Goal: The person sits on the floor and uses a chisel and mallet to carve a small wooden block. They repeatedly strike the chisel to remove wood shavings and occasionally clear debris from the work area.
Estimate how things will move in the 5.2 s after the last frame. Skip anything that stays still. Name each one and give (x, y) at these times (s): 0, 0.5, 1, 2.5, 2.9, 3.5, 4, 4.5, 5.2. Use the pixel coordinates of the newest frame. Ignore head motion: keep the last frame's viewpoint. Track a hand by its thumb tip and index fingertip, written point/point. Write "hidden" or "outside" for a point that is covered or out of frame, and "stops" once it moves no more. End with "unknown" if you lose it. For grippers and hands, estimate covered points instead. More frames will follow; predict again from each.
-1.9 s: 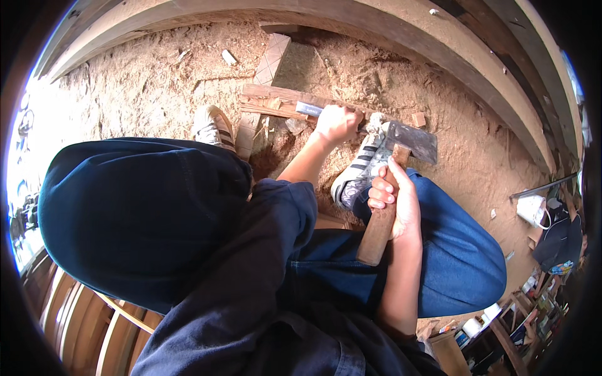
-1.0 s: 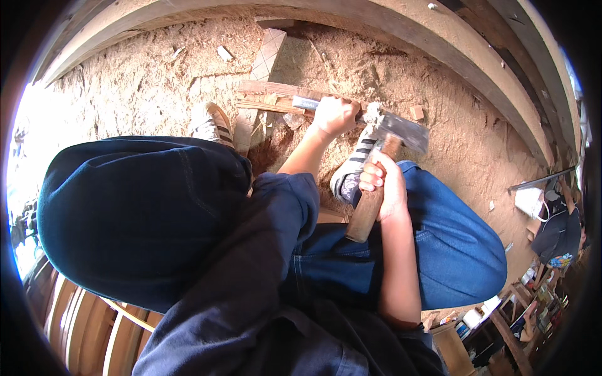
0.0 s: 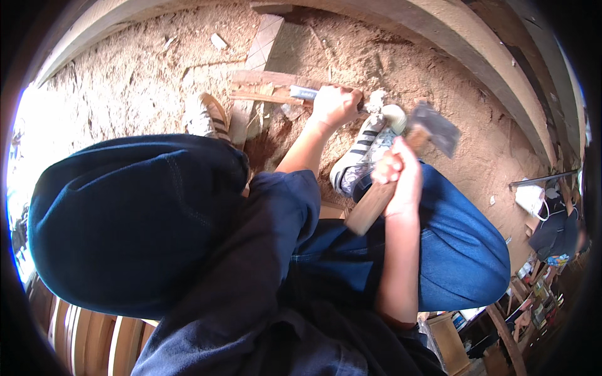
metal-headed mallet with wooden handle: (406, 157) (424, 162) (387, 159) (382, 151) (385, 158) (386, 155) (379, 150) (381, 155) (432, 157)
right hand: (400, 138)/(400, 152) (423, 138)/(419, 152) (379, 140)/(383, 156) (375, 139)/(383, 153) (383, 135)/(384, 150) (378, 133)/(380, 147) (372, 128)/(377, 144) (373, 134)/(375, 147) (445, 140)/(428, 138)

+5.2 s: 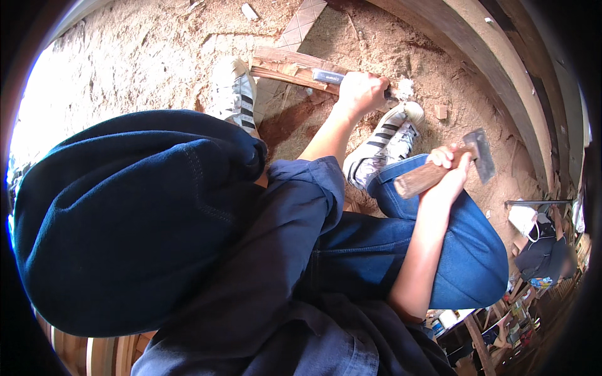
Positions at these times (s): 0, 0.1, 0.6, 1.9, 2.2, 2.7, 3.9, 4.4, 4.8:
metal-headed mallet with wooden handle: (451, 162) (409, 155) (419, 148) (426, 149) (443, 159) (431, 145) (446, 147) (419, 144) (462, 153)
steel chisel with frayed handle end: (360, 84) (359, 83) (353, 82) (355, 85) (358, 83) (353, 80) (351, 77) (348, 76) (355, 77)
left hand: (380, 92)/(379, 88) (382, 93)/(380, 87) (378, 92)/(375, 87) (376, 94)/(374, 90) (376, 88)/(376, 86) (375, 88)/(374, 85) (368, 83)/(367, 81) (367, 82)/(366, 79) (372, 85)/(373, 80)
right hand: (466, 148)/(450, 143) (425, 138)/(411, 144) (437, 132)/(422, 140) (433, 132)/(420, 142) (453, 140)/(440, 147) (436, 129)/(426, 139) (457, 128)/(445, 133) (429, 122)/(420, 135) (472, 137)/(460, 141)

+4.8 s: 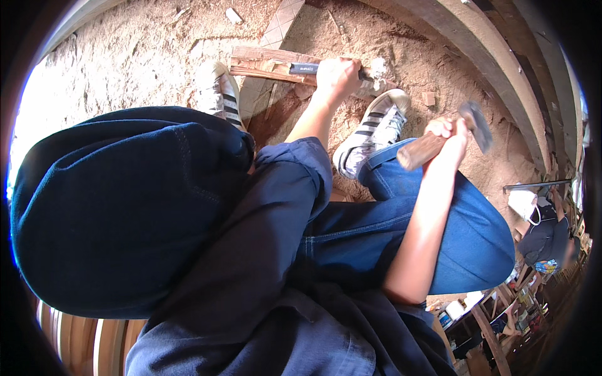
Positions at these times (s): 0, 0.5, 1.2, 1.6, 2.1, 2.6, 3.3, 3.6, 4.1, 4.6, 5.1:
metal-headed mallet with wooden handle: (449, 134) (437, 130) (400, 126) (467, 139) (459, 136) (427, 123) (405, 138) (405, 138) (402, 136) (398, 137) (481, 137)
steel chisel with frayed handle end: (337, 70) (333, 70) (333, 71) (326, 69) (329, 68) (322, 67) (324, 67) (326, 66) (328, 68) (327, 70) (332, 70)
left hand: (355, 77)/(355, 72) (352, 75)/(351, 72) (354, 77)/(352, 71) (348, 75)/(345, 70) (347, 74)/(347, 69) (352, 76)/(344, 68) (357, 77)/(353, 57) (355, 77)/(346, 66) (357, 67)/(360, 48) (350, 81)/(346, 68) (355, 74)/(350, 66)
right hand: (458, 117)/(446, 122) (443, 107)/(429, 113) (422, 111)/(413, 119) (475, 118)/(464, 124) (468, 117)/(456, 121) (435, 103)/(428, 112) (412, 111)/(411, 121) (412, 110)/(415, 125) (407, 108)/(403, 118) (402, 110)/(397, 120) (481, 108)/(477, 121)

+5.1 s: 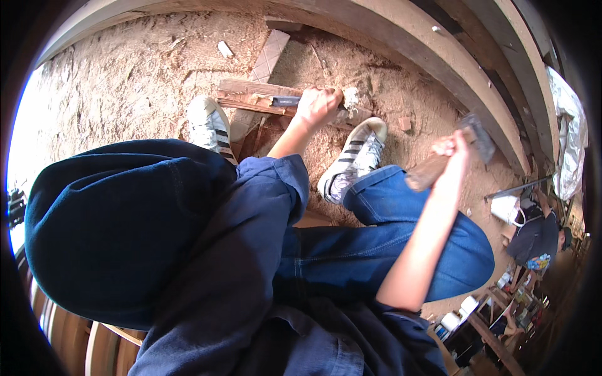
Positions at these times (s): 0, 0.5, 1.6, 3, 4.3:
metal-headed mallet with wooden handle: (453, 152) (422, 144) (448, 155) (361, 136) (392, 143)
steel chisel with frayed handle end: (314, 102) (312, 101) (309, 100) (297, 97) (321, 115)
left hand: (335, 105)/(330, 98) (333, 108)/(328, 101) (328, 102)/(325, 102) (324, 104)/(315, 101) (341, 115)/(339, 114)
right hand: (452, 126)/(448, 138) (418, 122)/(416, 132) (441, 132)/(438, 139) (355, 124)/(356, 130) (391, 117)/(396, 129)

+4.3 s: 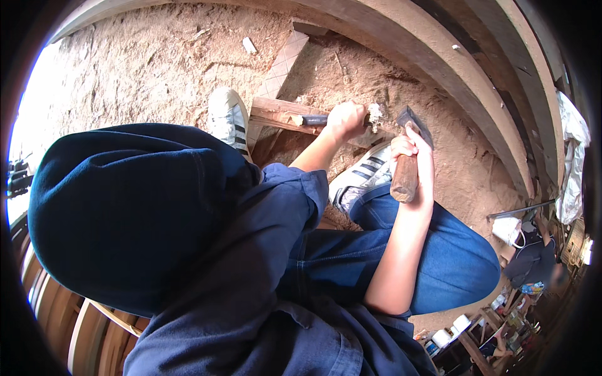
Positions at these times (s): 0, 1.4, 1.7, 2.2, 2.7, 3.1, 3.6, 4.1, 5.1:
metal-headed mallet with wooden handle: (408, 152) (398, 159) (452, 169) (443, 160) (431, 159) (387, 145) (401, 149) (398, 151) (396, 153)
steel chisel with frayed handle end: (340, 118) (345, 112) (342, 111) (337, 109) (337, 108) (334, 105) (333, 110) (328, 104) (332, 104)
left hand: (360, 121)/(358, 120) (366, 120)/(361, 115) (364, 120)/(359, 114) (361, 120)/(354, 113) (361, 116)/(355, 112) (360, 116)/(352, 110) (351, 121)/(346, 114) (353, 111)/(350, 102) (351, 111)/(352, 99)
right hand: (409, 127)/(413, 139) (397, 138)/(393, 146) (462, 149)/(456, 155) (446, 141)/(444, 150) (439, 137)/(435, 147) (384, 131)/(383, 140) (400, 121)/(402, 134) (404, 125)/(402, 138) (398, 127)/(394, 137)

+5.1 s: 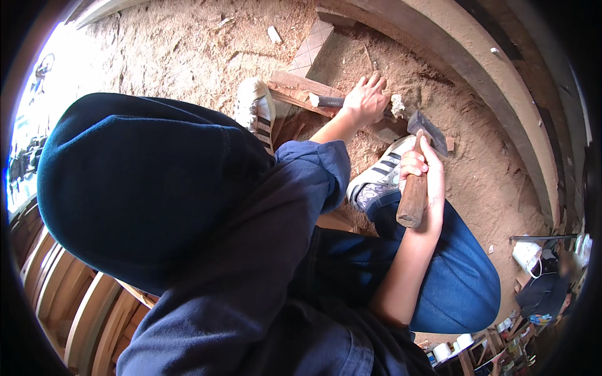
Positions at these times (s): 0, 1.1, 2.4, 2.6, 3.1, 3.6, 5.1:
metal-headed mallet with wooden handle: (419, 165) (428, 180) (409, 185) (433, 190) (409, 180) (450, 190) (414, 176)
steel chisel with frayed handle end: (359, 103) (373, 129) (374, 124) (372, 123) (364, 119) (372, 121) (365, 117)
left hand: (379, 112)/(381, 99) (390, 139)/(387, 137) (391, 133)/(389, 131) (391, 132)/(388, 130) (388, 128)/(384, 126) (389, 129)/(386, 128) (391, 130)/(379, 120)
right hand: (423, 138)/(418, 148) (440, 155)/(432, 167) (418, 164)/(409, 174) (447, 170)/(438, 179) (416, 161)/(410, 173) (465, 171)/(452, 177) (418, 150)/(412, 164)

